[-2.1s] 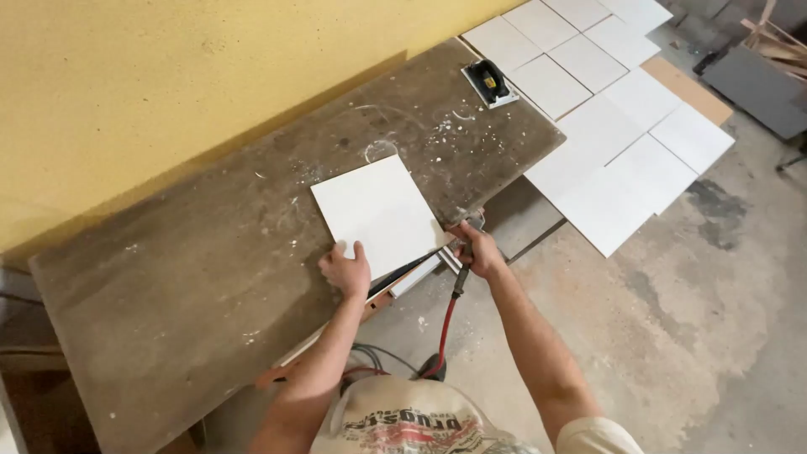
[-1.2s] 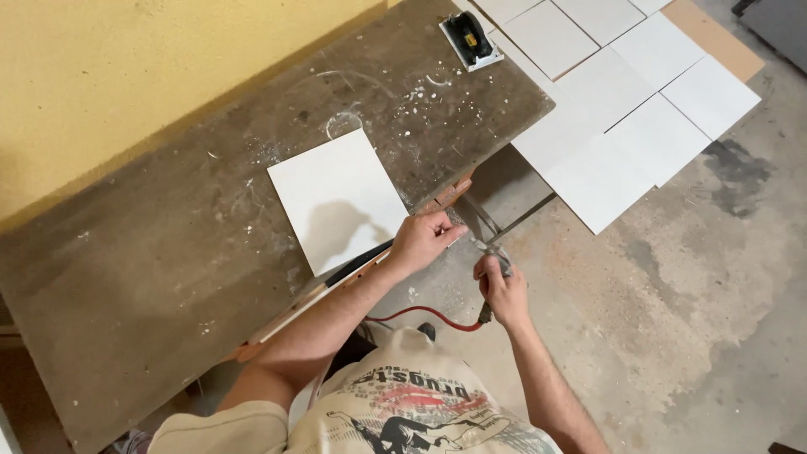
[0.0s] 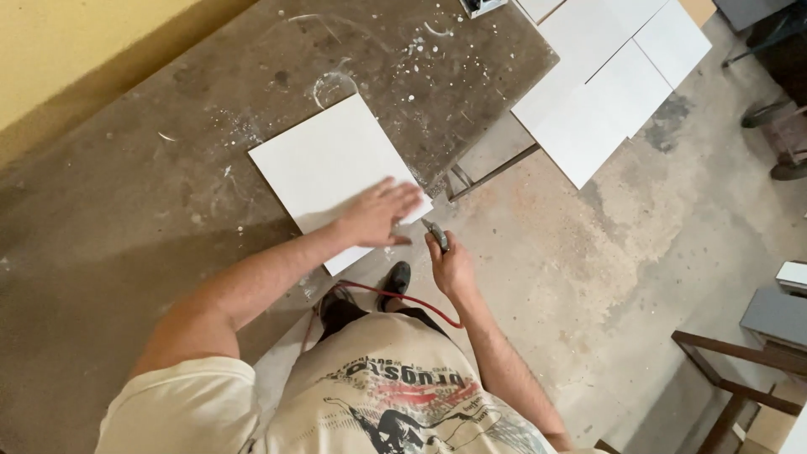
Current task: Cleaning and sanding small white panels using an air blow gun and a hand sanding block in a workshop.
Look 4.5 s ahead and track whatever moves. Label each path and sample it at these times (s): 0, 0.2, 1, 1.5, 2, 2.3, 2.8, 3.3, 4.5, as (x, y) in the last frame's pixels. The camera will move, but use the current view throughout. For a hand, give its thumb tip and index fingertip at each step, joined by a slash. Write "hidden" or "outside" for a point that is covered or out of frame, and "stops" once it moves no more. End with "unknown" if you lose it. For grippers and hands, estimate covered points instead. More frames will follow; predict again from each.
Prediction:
metal air blow gun with red hose: (436, 236) (440, 232) (408, 221) (389, 239) (332, 208) (353, 188) (421, 190) (411, 242) (425, 244)
left hand: (417, 249)/(421, 201) (386, 170)/(376, 126) (403, 241)/(400, 193) (360, 245)/(335, 191) (304, 181)/(262, 148) (323, 163)/(274, 131) (406, 147)/(375, 105) (385, 257)/(356, 210) (373, 140)/(352, 107)
right hand: (424, 236)/(435, 251) (428, 233)/(438, 246) (395, 225)/(409, 232) (375, 244)/(392, 250) (322, 214)/(342, 219) (342, 192)/(362, 203) (409, 192)/(420, 202) (396, 250)/(410, 248) (410, 247)/(422, 256)

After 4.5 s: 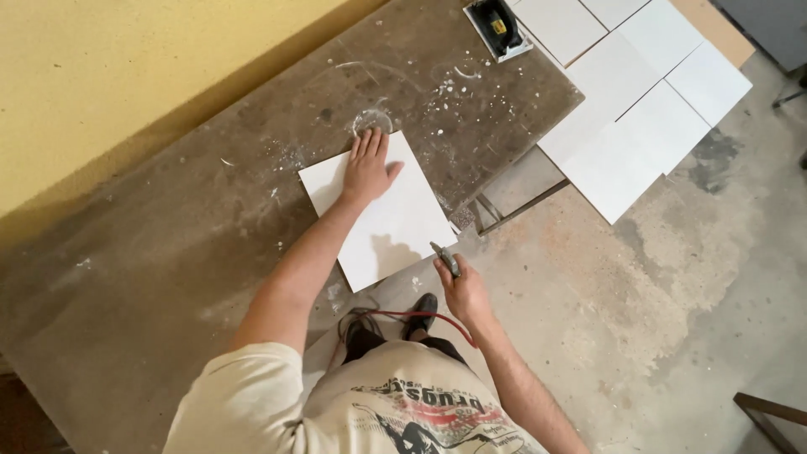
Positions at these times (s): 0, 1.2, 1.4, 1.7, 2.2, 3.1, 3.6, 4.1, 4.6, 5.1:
white square panel: (378, 209) (378, 209) (383, 211) (384, 213) (353, 261) outside outside outside outside outside
metal air blow gun with red hose: (446, 261) (490, 243) (480, 234) (485, 236) (469, 257) outside outside outside outside outside
left hand: (403, 166)/(386, 137) (328, 280)/(316, 298) (339, 256)/(330, 257) (329, 239)/(335, 249) (306, 314)/(313, 306) outside outside outside outside outside
right hand: (432, 263)/(444, 273) (476, 239)/(464, 239) (473, 234)/(460, 232) (477, 232)/(462, 231) (460, 258)/(447, 258) outside outside outside outside outside

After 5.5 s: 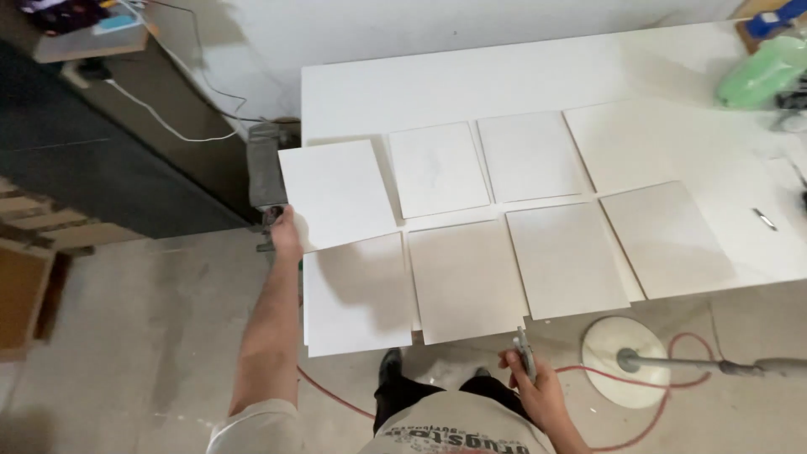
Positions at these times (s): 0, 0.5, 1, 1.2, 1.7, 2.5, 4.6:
white square panel: (339, 194) (343, 180) (357, 188) hidden hidden hidden hidden
metal air blow gun with red hose: (526, 357) (502, 390) outside outside outside outside hidden
left hand: (288, 207)/(293, 212) (295, 187)/(308, 206) (520, 351)/(513, 356) outside outside outside outside
right hand: (510, 353)/(500, 364) (487, 379)/(476, 385) outside outside outside outside outside

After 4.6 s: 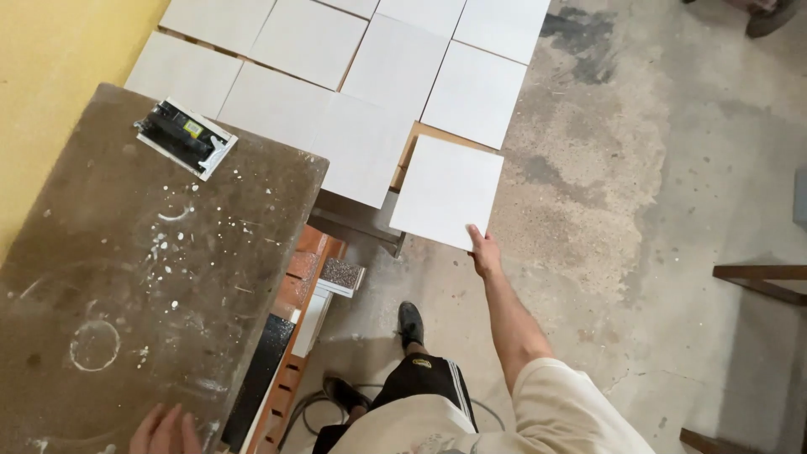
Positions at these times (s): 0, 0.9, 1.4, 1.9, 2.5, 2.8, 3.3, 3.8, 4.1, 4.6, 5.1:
white square panel: (446, 193) (182, 361) (197, 320) stops
black hand sanding block: (185, 137) (185, 137) (185, 137) (178, 132) (242, 298) (203, 292) (169, 270) (173, 328) (167, 280) (225, 345) (274, 302)
left hand: (188, 416)/(177, 408) (120, 434)/(156, 414) (174, 380)/(185, 403) (260, 315)/(213, 293) (187, 381)/(116, 351) (187, 393)/(115, 356) (193, 390)/(116, 354) (186, 393)/(94, 361) (184, 395)/(98, 358) stops
right hand: (469, 225)/(472, 228) (272, 330)/(274, 324) (275, 292)/(285, 288) (173, 138)/(189, 111) (243, 309)/(245, 290) (186, 297)/(192, 264) (153, 269)/(144, 242) (164, 329)/(149, 306) (160, 285)/(149, 262) (222, 347)/(210, 325) (270, 307)/(265, 284)

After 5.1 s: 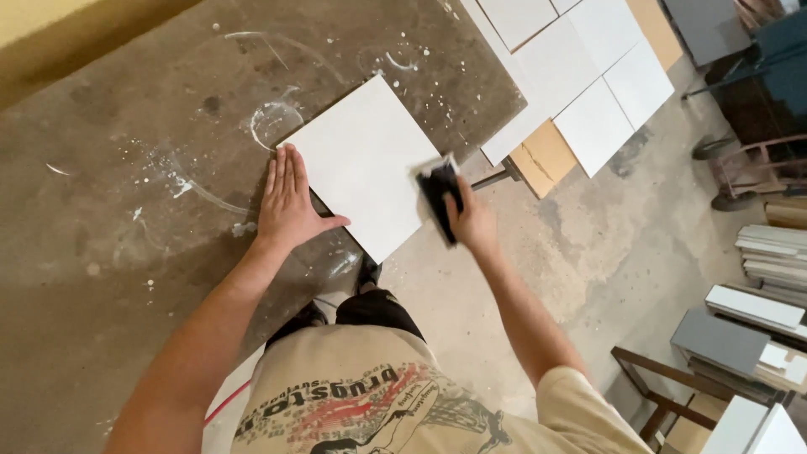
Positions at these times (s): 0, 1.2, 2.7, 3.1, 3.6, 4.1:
black hand sanding block: (443, 197) (379, 112) (428, 157) (400, 207) (473, 100) (488, 101)
left hand: (349, 229)/(296, 153) (349, 232)/(295, 156) (348, 229)/(295, 154) (346, 228)/(293, 152) (330, 178)/(299, 142) (343, 130)/(314, 119)
right hand: (445, 198)/(454, 178) (385, 107)/(393, 85) (431, 156)/(438, 135) (406, 217)/(406, 190) (469, 93)/(488, 78) (437, 207)/(447, 200)

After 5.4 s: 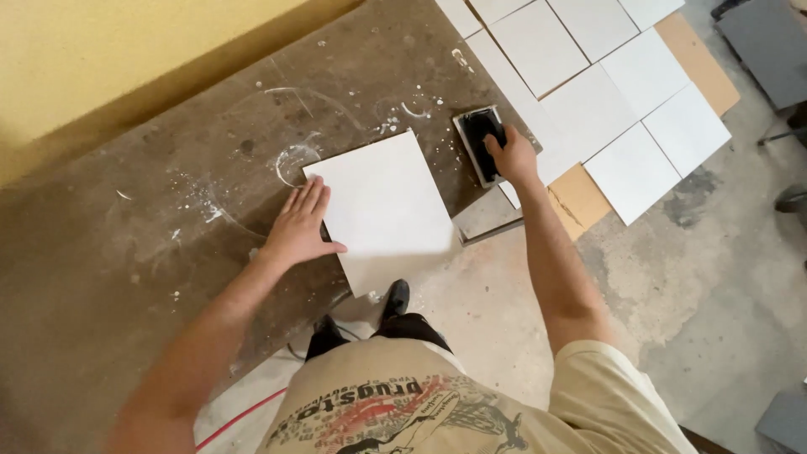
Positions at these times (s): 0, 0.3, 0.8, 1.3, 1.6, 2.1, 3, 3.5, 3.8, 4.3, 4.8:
black hand sanding block: (483, 145) (422, 240) (374, 230) (413, 191) (384, 220) (430, 205) (388, 226) (376, 232) (354, 176) (369, 241) (409, 158)
right hand: (486, 136)/(499, 130) (422, 237)/(438, 223) (377, 230)/(390, 210) (417, 188)/(432, 174) (388, 221)/(401, 201) (431, 205)/(444, 190) (394, 233)/(406, 209) (382, 236)/(390, 211) (357, 177)/(370, 160) (378, 244)/(387, 222) (417, 155)/(428, 137)

